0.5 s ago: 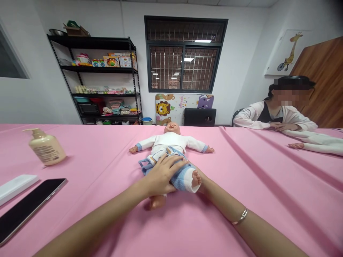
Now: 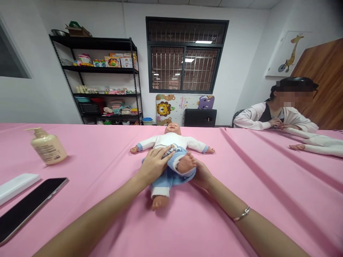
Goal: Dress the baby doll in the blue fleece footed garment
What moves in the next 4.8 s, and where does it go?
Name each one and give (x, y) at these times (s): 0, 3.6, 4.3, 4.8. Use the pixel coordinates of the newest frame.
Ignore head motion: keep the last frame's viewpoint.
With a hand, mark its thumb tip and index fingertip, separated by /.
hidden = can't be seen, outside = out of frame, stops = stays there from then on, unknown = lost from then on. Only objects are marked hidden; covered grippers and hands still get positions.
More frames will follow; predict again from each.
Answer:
blue fleece overalls: (169, 170) (176, 179) stops
left hand: (167, 160)/(176, 153) (162, 162)/(163, 162) (148, 155)/(146, 152) (155, 154)/(154, 151)
right hand: (185, 157)/(178, 157) (194, 152)/(191, 152) (197, 155)/(195, 156) (197, 153)/(197, 155)

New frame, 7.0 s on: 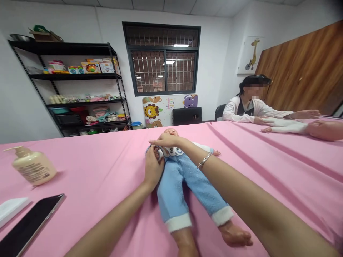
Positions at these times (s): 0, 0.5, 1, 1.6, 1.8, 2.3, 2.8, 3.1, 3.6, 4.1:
blue fleece overalls: (178, 173) (173, 172) (174, 172) (173, 173) (174, 174) (179, 173) (180, 175) (179, 174) (174, 177) (172, 180)
left hand: (162, 157)/(156, 147) (144, 150)/(144, 150) (133, 154)/(133, 154) (151, 161)/(155, 158) (148, 159)/(149, 153) (141, 158)/(140, 150) (158, 168)/(161, 162) (156, 167)/(159, 164) (159, 163)/(162, 160) (150, 167)/(151, 167)
right hand: (150, 146)/(162, 149) (157, 137)/(159, 132) (155, 138)/(158, 143) (151, 139)/(155, 139) (153, 145)/(159, 139) (176, 153)/(175, 149) (190, 152)/(192, 157) (197, 161)/(194, 157) (188, 157)/(184, 155) (191, 155)/(189, 158)

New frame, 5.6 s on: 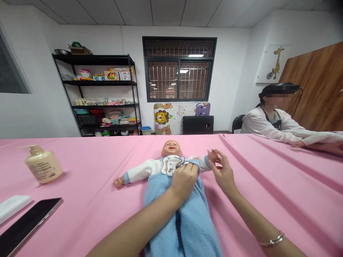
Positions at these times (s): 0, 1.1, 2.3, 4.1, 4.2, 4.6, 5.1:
blue fleece overalls: (175, 206) (176, 204) (177, 202) (179, 199) (178, 199) (176, 198) (179, 196)
left hand: (196, 172)/(199, 165) (201, 182)/(201, 173) (167, 165)/(162, 173) (157, 173)/(159, 175) (157, 174)/(158, 177) (152, 168)/(151, 170) (157, 179)/(160, 175)
right hand: (211, 163)/(216, 152) (199, 164)/(198, 166) (197, 179)/(193, 164) unknown

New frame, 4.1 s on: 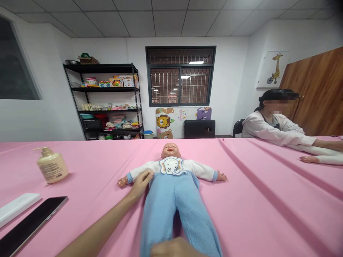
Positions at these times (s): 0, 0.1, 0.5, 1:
left hand: (154, 173)/(156, 176) (155, 175)/(156, 177) (150, 168)/(149, 171) (154, 178)/(157, 175)

